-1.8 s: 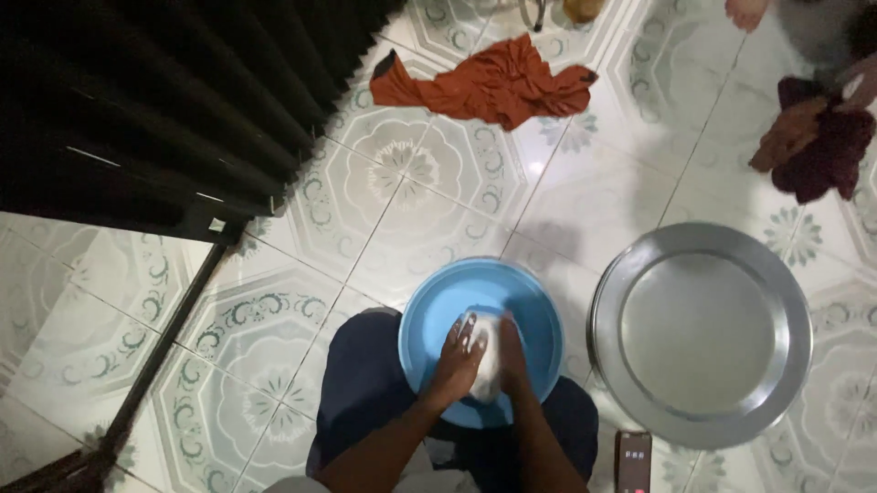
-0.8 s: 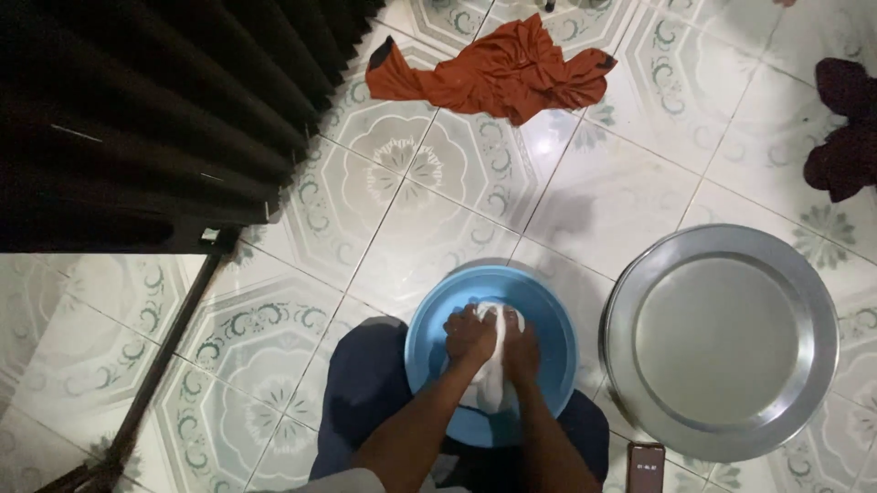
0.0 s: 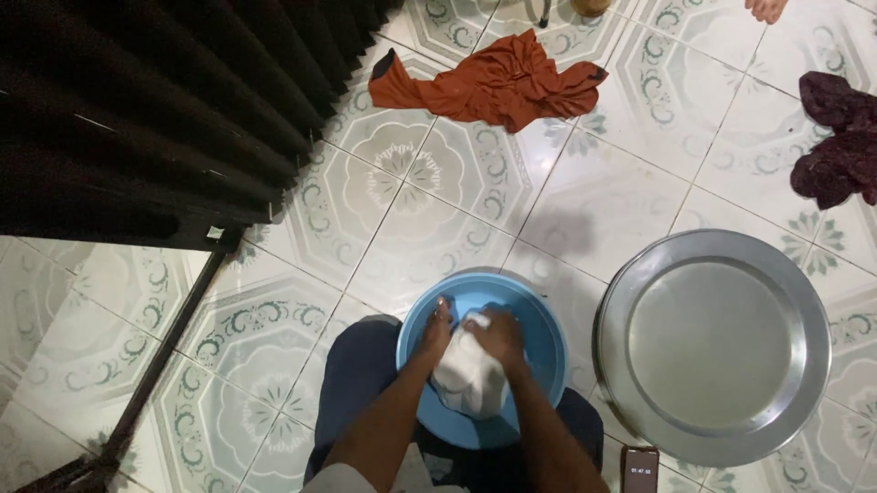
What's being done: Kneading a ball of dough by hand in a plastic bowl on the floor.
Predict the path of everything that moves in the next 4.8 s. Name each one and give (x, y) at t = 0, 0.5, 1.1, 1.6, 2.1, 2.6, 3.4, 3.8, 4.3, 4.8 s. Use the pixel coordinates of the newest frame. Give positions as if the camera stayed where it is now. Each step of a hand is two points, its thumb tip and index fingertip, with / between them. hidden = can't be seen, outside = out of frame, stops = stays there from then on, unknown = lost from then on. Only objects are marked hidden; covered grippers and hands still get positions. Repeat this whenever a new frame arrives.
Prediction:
ball of white dough: (469, 366) (467, 407) (467, 373) (475, 369) (472, 367) (482, 353) (470, 366) (467, 407) (461, 382) (464, 371)
left hand: (442, 299)/(449, 308) (470, 400)/(472, 376) (457, 399)/(478, 357) (470, 377)/(479, 331) (455, 397)/(466, 335) (464, 344)/(493, 316) (450, 326)/(458, 316) (466, 396)/(471, 379) (447, 396)/(464, 365) (448, 370)/(465, 340)
right hand: (463, 325)/(479, 318) (476, 424)/(491, 357) (468, 406)/(487, 354) (470, 374)/(485, 330) (472, 400)/(496, 342) (485, 365)/(516, 335) (466, 314)/(476, 314) (474, 419)/(484, 382) (470, 406)/(477, 365) (468, 376)/(482, 342)

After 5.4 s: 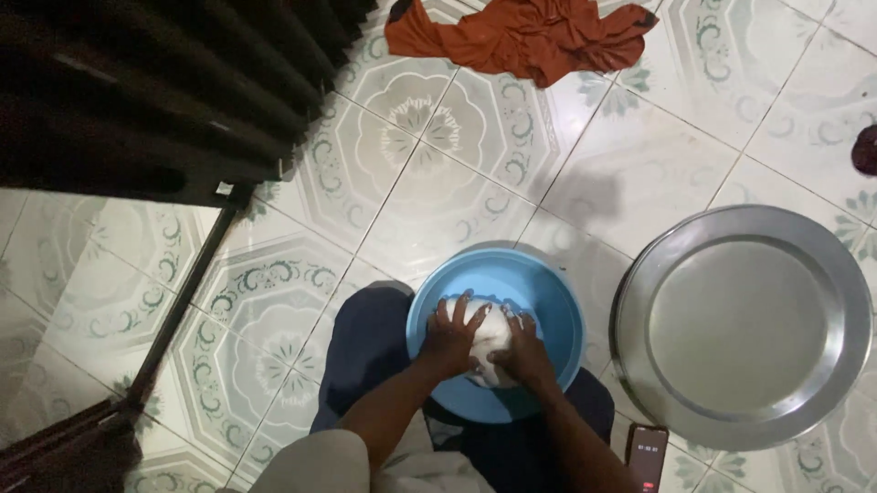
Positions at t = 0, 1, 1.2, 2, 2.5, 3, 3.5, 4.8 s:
ball of white dough: (486, 340) (472, 338) (475, 333) (464, 349) (468, 341) (473, 342) (472, 331) (472, 383)
left hand: (477, 363)/(485, 305) (459, 336)/(488, 303) (459, 350)/(478, 324) (445, 370)/(459, 326) (455, 340)/(469, 309) (457, 371)/(468, 313) (470, 316)/(493, 287) (465, 402)/(464, 366)
right hand: (484, 357)/(507, 315) (510, 307)/(516, 298) (486, 299)/(494, 285) (474, 368)/(486, 324) (480, 346)/(494, 316) (481, 372)/(497, 320) (473, 345)/(514, 320) (470, 394)/(485, 332)

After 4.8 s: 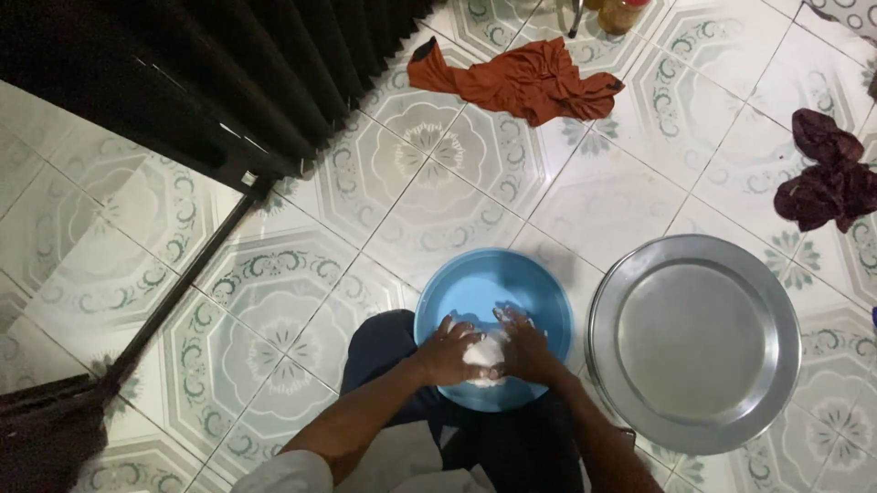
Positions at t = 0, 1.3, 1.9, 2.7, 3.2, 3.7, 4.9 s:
ball of white dough: (484, 357) (488, 327) (492, 336) (485, 362) (479, 343) (485, 343) (481, 331)
left hand: (481, 369)/(476, 343) (490, 324)/(490, 294) (482, 322)/(494, 297) (480, 382)/(477, 344) (468, 351)/(486, 322) (482, 355)/(487, 309) (471, 315)/(473, 294)
right hand: (481, 369)/(494, 314) (488, 338)/(501, 300) (502, 314)/(506, 297) (490, 379)/(499, 341) (489, 364)/(498, 324) (506, 357)/(499, 317) (492, 277)/(499, 281)

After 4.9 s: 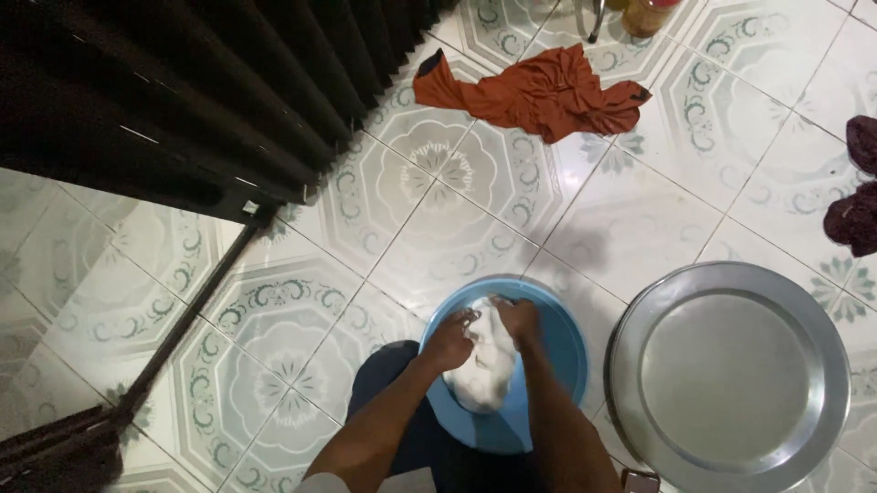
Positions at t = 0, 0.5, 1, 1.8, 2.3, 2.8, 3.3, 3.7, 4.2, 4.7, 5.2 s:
ball of white dough: (481, 356) (465, 375) (476, 382) (481, 355) (471, 392) (471, 366) (477, 360) (477, 351) (480, 339) (472, 351) (483, 383)
left hand: (469, 340)/(474, 317) (478, 316)/(476, 315) (464, 418)/(475, 356) (458, 349)/(478, 325) (460, 410)/(469, 361) (460, 372)/(478, 336) (464, 373)/(478, 321) (460, 364)/(480, 321) (466, 332)/(481, 297) (470, 294)/(464, 289) (473, 399)/(477, 358)
right hand: (494, 299)/(503, 302) (473, 365)/(490, 344) (481, 414)/(489, 349) (491, 363)/(498, 326) (472, 415)/(492, 363) (477, 376)/(494, 344) (476, 373)/(494, 328) (481, 369)/(506, 333) (484, 333)/(505, 334) (466, 322)/(484, 312) (482, 405)/(493, 346)

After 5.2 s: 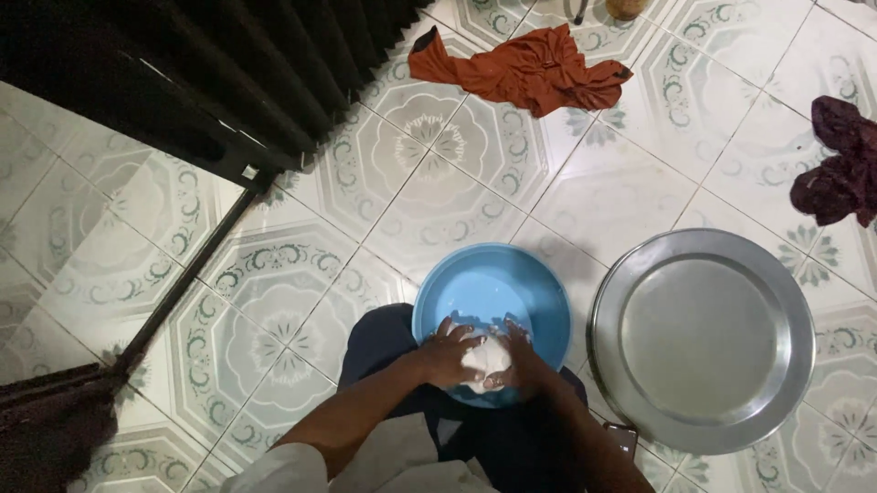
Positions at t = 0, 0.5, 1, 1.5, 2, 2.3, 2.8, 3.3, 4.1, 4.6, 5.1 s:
ball of white dough: (485, 360) (475, 340) (481, 339) (479, 331) (479, 322) (474, 337) (471, 370) (472, 344) (468, 359) (477, 353) (481, 337)
left hand: (477, 373)/(478, 337) (466, 339)/(478, 316) (470, 345)/(479, 303) (468, 332)/(483, 299) (461, 314)/(461, 285) (458, 317)/(461, 301) (463, 360)/(471, 350) (454, 350)/(469, 324) (477, 321)/(480, 311) (463, 376)/(476, 333) (474, 331)/(484, 302)
right hand: (485, 382)/(494, 327) (475, 354)/(490, 321) (474, 345)/(489, 307) (485, 343)/(500, 310) (499, 299)/(506, 321) (461, 287)/(481, 283) (467, 393)/(480, 354) (471, 362)/(486, 320) (469, 386)/(481, 352) (484, 375)/(497, 335) (490, 336)/(502, 315)

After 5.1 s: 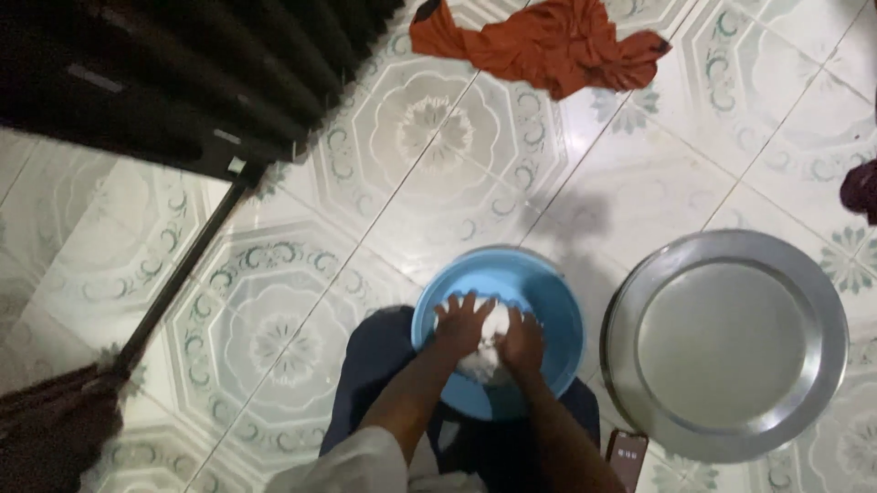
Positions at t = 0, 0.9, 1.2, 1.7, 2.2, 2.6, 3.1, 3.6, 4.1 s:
ball of white dough: (486, 338) (480, 337) (485, 343) (468, 356) (482, 359) (482, 340) (485, 340) (486, 329) (494, 335)
left hand: (479, 332)/(491, 302) (471, 321)/(507, 297) (474, 320)/(477, 295) (476, 296)/(478, 294) (465, 387)/(479, 343) (473, 334)/(485, 310) (479, 356)/(488, 301) (482, 347)/(494, 297) (486, 358)/(493, 324)
right hand: (496, 336)/(509, 313) (481, 341)/(513, 323) (503, 301)/(502, 309) (464, 361)/(477, 346) (486, 380)/(499, 329) (485, 349)/(503, 312) (495, 348)/(503, 298) (493, 336)/(513, 298) (482, 294)/(497, 298)

